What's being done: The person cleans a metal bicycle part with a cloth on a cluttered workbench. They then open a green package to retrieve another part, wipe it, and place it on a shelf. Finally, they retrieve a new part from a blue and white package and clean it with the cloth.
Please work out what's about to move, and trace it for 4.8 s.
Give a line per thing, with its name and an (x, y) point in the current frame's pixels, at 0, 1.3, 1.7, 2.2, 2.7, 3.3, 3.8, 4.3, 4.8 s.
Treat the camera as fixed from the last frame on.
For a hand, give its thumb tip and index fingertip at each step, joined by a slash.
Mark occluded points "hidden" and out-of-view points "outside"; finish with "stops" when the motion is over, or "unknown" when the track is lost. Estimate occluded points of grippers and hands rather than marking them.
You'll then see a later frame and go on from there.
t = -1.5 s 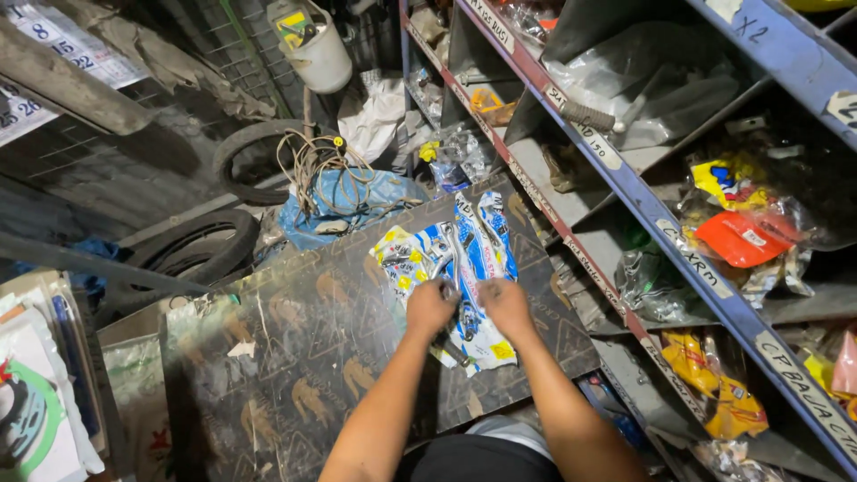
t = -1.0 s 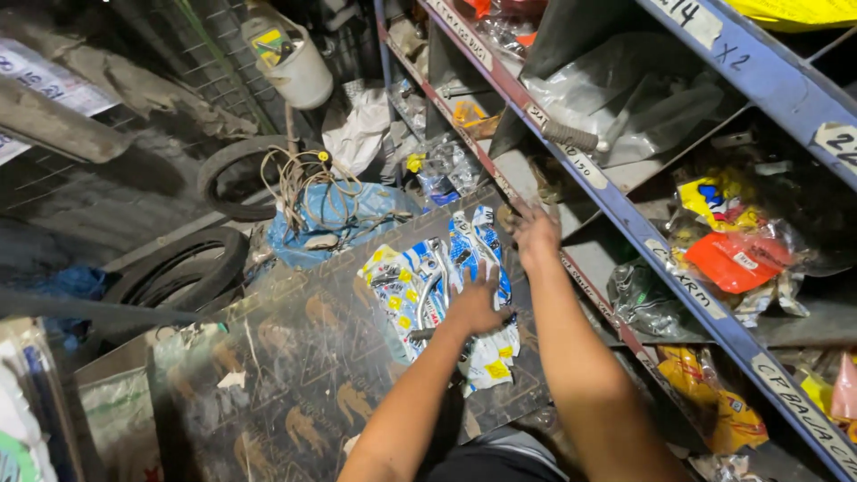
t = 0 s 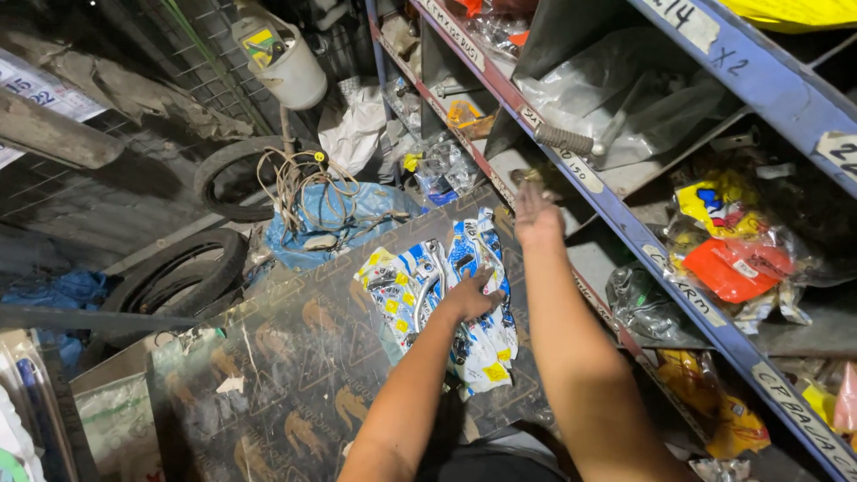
dusty olive-brown plastic package: (536, 181) (509, 247) (521, 256) (492, 288) (425, 297) (437, 289) (426, 283) (430, 285) (431, 306)
chrome kick-start lever with dark grip: hidden hidden hidden hidden hidden hidden hidden (506, 164) (470, 224)
left hand: (504, 293)/(491, 271) (440, 241)/(476, 254) (478, 268)/(468, 257) (461, 323)/(448, 313) (453, 320)/(443, 294) (460, 313)/(445, 284) (456, 313)/(442, 283) (456, 313)/(443, 284) (443, 297)/(434, 287)
right hand: (550, 203)/(544, 186) (503, 270)/(507, 282) (510, 287)/(504, 291) (486, 303)/(493, 284) (457, 324)/(455, 309) (482, 185)/(491, 168) (506, 161)/(516, 164) (490, 163)/(510, 156) (442, 277)/(460, 265)

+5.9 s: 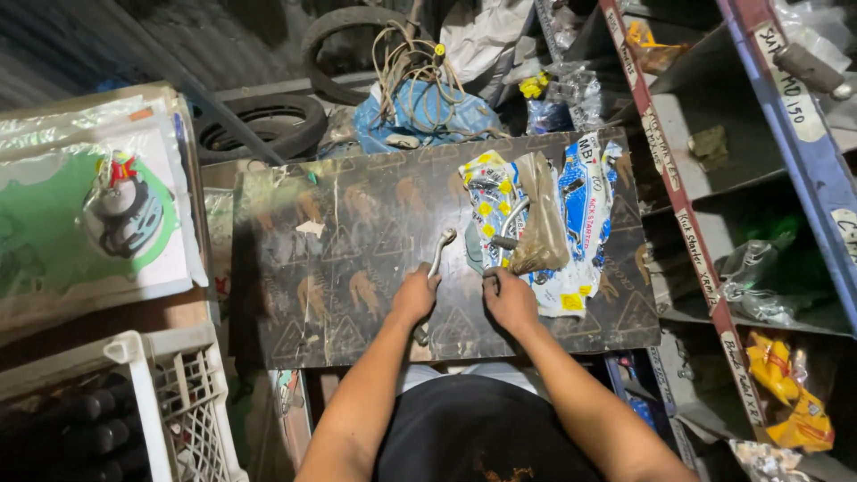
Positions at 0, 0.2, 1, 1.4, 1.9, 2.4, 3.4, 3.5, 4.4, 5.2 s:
chrome kick-start lever with dark grip: (435, 265) (429, 265) (421, 260) (388, 250) (428, 253) (419, 244) (421, 225) (420, 224) (431, 246) (432, 249)
grey-green cloth: (474, 248) (470, 251) (409, 277) (444, 257) (438, 263) (431, 270) (442, 279) (438, 276) (442, 230) (490, 205)
left hand: (436, 278)/(431, 273) (425, 279)/(424, 268) (407, 298)/(396, 295) (395, 257)/(382, 241) (435, 266)/(414, 217) (426, 255)/(422, 231) (422, 224)/(420, 235) (421, 223)/(420, 233) (425, 212)/(424, 221) (433, 236)/(418, 239)
right hand: (488, 285)/(489, 279) (477, 283)/(481, 260) (425, 261)/(424, 266) (486, 227)/(480, 234) (440, 252)/(424, 228) (437, 247)/(432, 250) (435, 236)/(428, 243) (441, 231)/(434, 238) (448, 227)/(440, 215) (491, 193)/(490, 200)

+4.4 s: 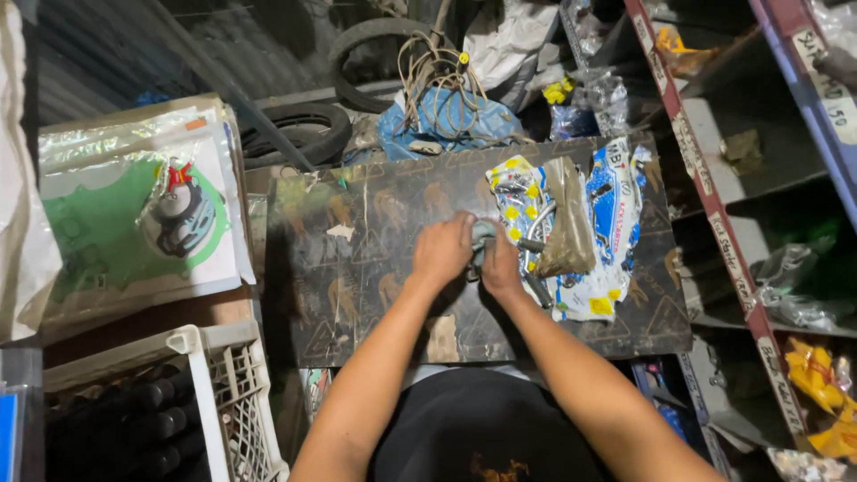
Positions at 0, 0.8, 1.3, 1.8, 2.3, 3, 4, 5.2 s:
chrome kick-start lever with dark grip: (474, 254) (476, 258) (453, 266) (441, 253) (446, 271) (447, 250) (440, 244) hidden
grey-green cloth: (482, 238) (531, 215) (478, 269) (473, 248) (459, 253) (474, 266) (455, 283) (482, 220)
left hand: (470, 221)/(466, 230) (478, 245)/(460, 248) (430, 256)/(445, 279) (419, 251)/(420, 272) (436, 262)/(421, 281) (454, 223)/(416, 211) (452, 231)/(448, 238) (459, 223)/(459, 199)
right hand: (488, 236)/(480, 224) (534, 203)/(531, 210) (489, 287)/(479, 260) (469, 249)/(476, 257) (461, 261)/(464, 240) (462, 275)/(462, 269) (459, 292)/(455, 270) (484, 223)/(473, 242)

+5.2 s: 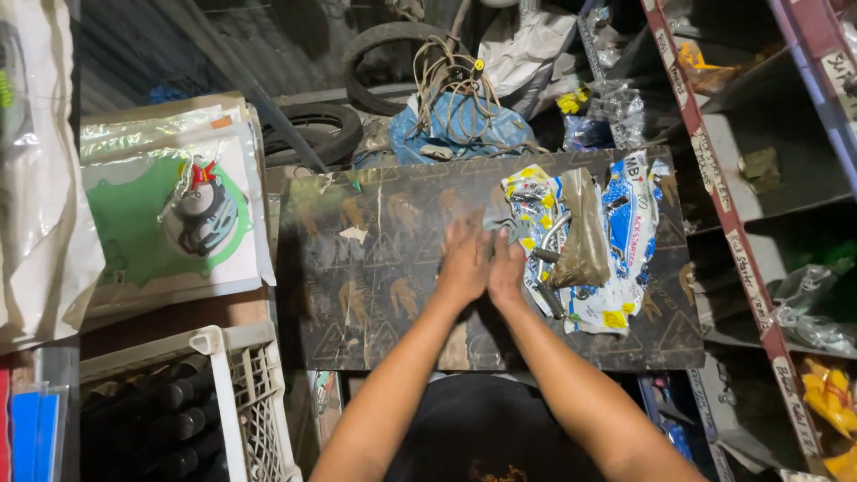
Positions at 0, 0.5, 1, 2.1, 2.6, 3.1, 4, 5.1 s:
chrome kick-start lever with dark grip: hidden (495, 237) (478, 234) (475, 244) (466, 270) (451, 253) (461, 265) (435, 291)
grey-green cloth: (502, 230) (550, 222) (485, 234) (504, 278) (494, 266) (504, 258) (523, 283) (451, 304)
left hand: (483, 235)/(484, 210) (496, 243)/(495, 237) (473, 240)/(477, 227) (469, 254)/(481, 247) (451, 232)/(459, 254) (391, 208)/(407, 224) (390, 244)/(410, 245) (414, 251)/(435, 258)
right hand: (504, 234)/(491, 253) (535, 234)/(569, 214) (484, 247)/(502, 250) (480, 239)/(501, 261) (493, 258)/(501, 240) (502, 250)/(506, 269) (538, 244)/(529, 261) (439, 318)/(449, 319)

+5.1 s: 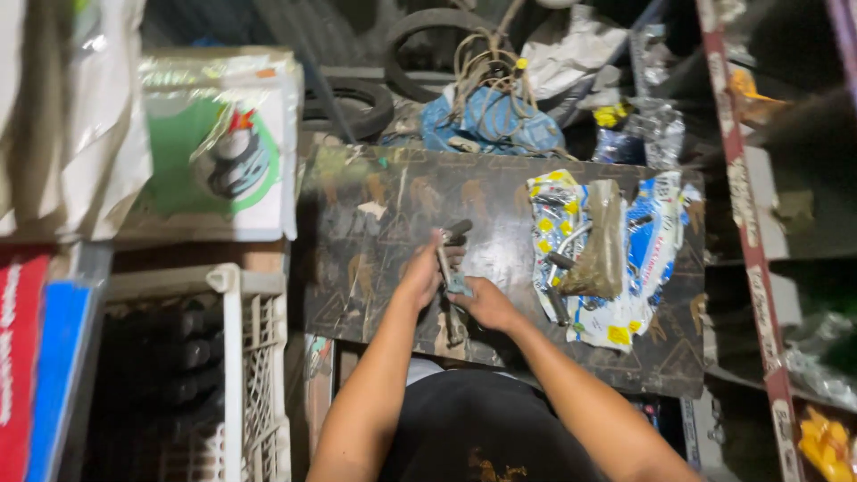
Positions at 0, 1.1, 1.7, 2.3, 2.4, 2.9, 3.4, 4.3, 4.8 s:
dusty olive-brown plastic package: (600, 245) (600, 245) (600, 245) (600, 245) (600, 245) (600, 245) (600, 245) (635, 256) (626, 266)
chrome kick-start lever with dark grip: (446, 272) (394, 255) (404, 266) (409, 276) (409, 277) (393, 265) (383, 257) (363, 257) (363, 257)
grey-green cloth: (459, 287) (440, 230) (442, 245) (433, 243) (431, 247) (460, 274) (496, 281) (625, 317) (629, 315)
left hand: (433, 229)/(452, 240) (402, 279)/(401, 284) (406, 286)/(409, 303) (412, 295)/(404, 302) (410, 295)/(401, 302) (395, 285)/(391, 298) (383, 280)/(373, 279) (612, 297)/(592, 275) (600, 272)/(593, 274)
right hand: (445, 298)/(455, 301) (440, 240)/(438, 220) (445, 215)/(438, 226) (413, 226)/(445, 229) (402, 225)/(440, 226) (444, 270)/(457, 258) (487, 278)/(494, 274) (613, 312)/(638, 299) (630, 295)/(616, 309)

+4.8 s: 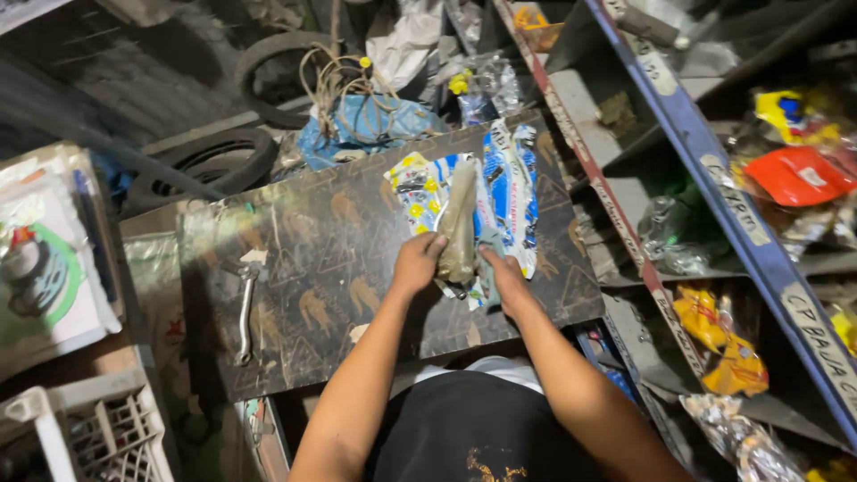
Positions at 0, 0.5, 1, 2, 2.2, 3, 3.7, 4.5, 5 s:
dusty olive-brown plastic package: (458, 225) (402, 226) (380, 270) (371, 276) (356, 288) (375, 276) (353, 289) (376, 277) (369, 275)
grey-green cloth: (487, 265) (446, 220) (409, 295) (371, 287) (397, 244) (357, 277) (405, 251) (318, 288) (326, 284)
left hand: (443, 239)/(444, 242) (368, 257)/(377, 271) (348, 265)/(353, 266) (329, 307)/(314, 282) (335, 309)/(319, 292) (354, 319)/(342, 308) (351, 324)/(336, 312) (353, 321)/(343, 318) (351, 327)/(339, 319)
right hand: (476, 248)/(479, 264) (413, 227)/(424, 221) (370, 288)/(395, 285) (384, 301)/(381, 274) (389, 269)/(404, 237) (353, 316)/(355, 307) (389, 285)/(390, 279) (330, 296)/(322, 292) (341, 312)/(339, 303)

